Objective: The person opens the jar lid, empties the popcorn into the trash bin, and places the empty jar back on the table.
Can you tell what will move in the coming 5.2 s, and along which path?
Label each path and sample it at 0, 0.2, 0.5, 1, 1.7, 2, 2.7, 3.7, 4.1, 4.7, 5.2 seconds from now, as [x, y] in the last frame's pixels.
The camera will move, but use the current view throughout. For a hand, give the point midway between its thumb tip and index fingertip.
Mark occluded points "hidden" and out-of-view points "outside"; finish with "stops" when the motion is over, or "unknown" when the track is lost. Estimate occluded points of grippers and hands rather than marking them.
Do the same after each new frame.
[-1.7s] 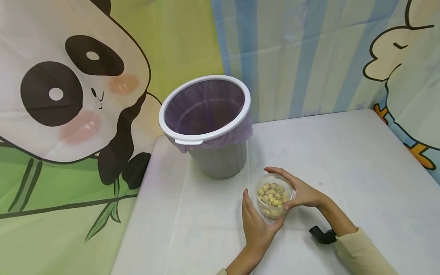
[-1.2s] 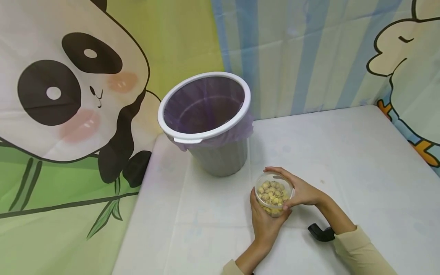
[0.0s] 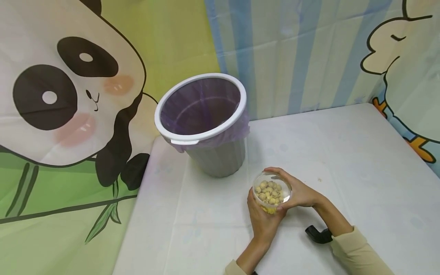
clear plastic jar: [271, 195] [271, 195] [270, 193] [275, 198] [263, 189] [268, 193] [267, 191] [274, 194] stops
clear round jar lid: [272, 188] [273, 186] [275, 183] [281, 184] [272, 177] [278, 180] [276, 178] [282, 179] stops
yellow popcorn: [269, 195] [270, 195] [268, 196] [273, 202] [260, 192] [265, 197] [265, 195] [270, 198] stops
left hand: [269, 197] [269, 196] [267, 193] [271, 197] [260, 189] [266, 194] [264, 192] [269, 195] [271, 195] [270, 193] [268, 192]
right hand: [271, 190] [272, 188] [274, 183] [280, 183] [278, 178] [278, 178] [279, 175] [284, 177] [285, 177] [285, 175] [288, 173]

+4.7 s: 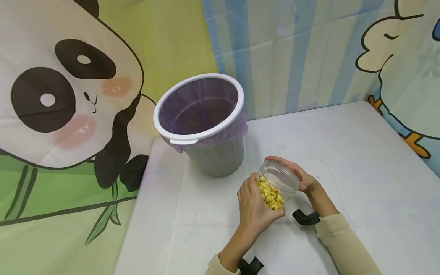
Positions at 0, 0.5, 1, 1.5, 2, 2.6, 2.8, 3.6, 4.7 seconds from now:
clear plastic jar: [274, 189] [272, 190] [277, 197] [274, 194] [268, 192] [276, 198] [266, 192] [279, 204] [275, 200]
clear round jar lid: [281, 175] [280, 175] [284, 180] [282, 179] [276, 176] [282, 182] [274, 178] [288, 186] [321, 171]
yellow popcorn: [270, 194] [269, 194] [273, 200] [271, 198] [264, 195] [273, 203] [264, 196] [277, 207] [272, 204]
left hand: [269, 191] [267, 190] [272, 196] [270, 194] [264, 191] [270, 196] [263, 192] [275, 200] [271, 198]
right hand: [283, 172] [286, 170] [287, 174] [282, 174] [282, 166] [285, 174] [287, 173] [287, 181] [320, 167]

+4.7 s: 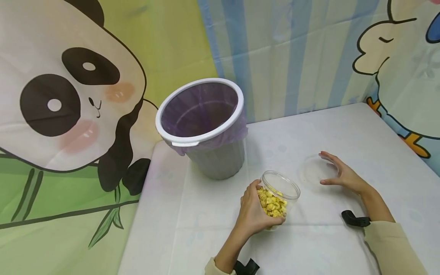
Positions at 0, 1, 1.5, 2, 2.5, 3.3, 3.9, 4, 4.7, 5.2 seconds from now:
clear plastic jar: [276, 200] [274, 200] [275, 201] [274, 201] [276, 206] [274, 206] [229, 196] [213, 191] [153, 97] [178, 94]
clear round jar lid: [320, 170] [319, 174] [319, 174] [319, 180] stops
yellow popcorn: [272, 204] [271, 204] [271, 205] [270, 205] [273, 210] [271, 210] [227, 202] [211, 197] [151, 103] [180, 100]
left hand: [271, 199] [269, 199] [270, 199] [269, 200] [271, 205] [269, 205] [226, 199] [210, 194] [148, 98] [171, 93]
right hand: [320, 167] [320, 174] [320, 176] [318, 166] [267, 109] [232, 99] stops

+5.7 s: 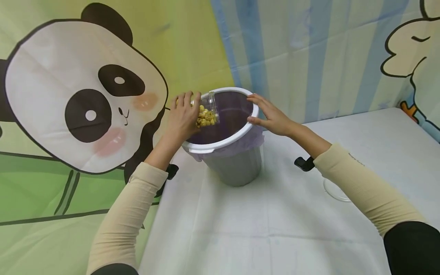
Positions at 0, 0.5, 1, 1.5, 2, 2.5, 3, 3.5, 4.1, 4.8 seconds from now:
clear plastic jar: [202, 111] [202, 111] [203, 110] [204, 105] [207, 107] [205, 110] [206, 108] [205, 105] [244, 182] [284, 208]
left hand: [198, 112] [196, 109] [196, 103] [196, 98] [199, 98] [196, 105] [201, 111] [203, 107] [244, 187] [282, 215]

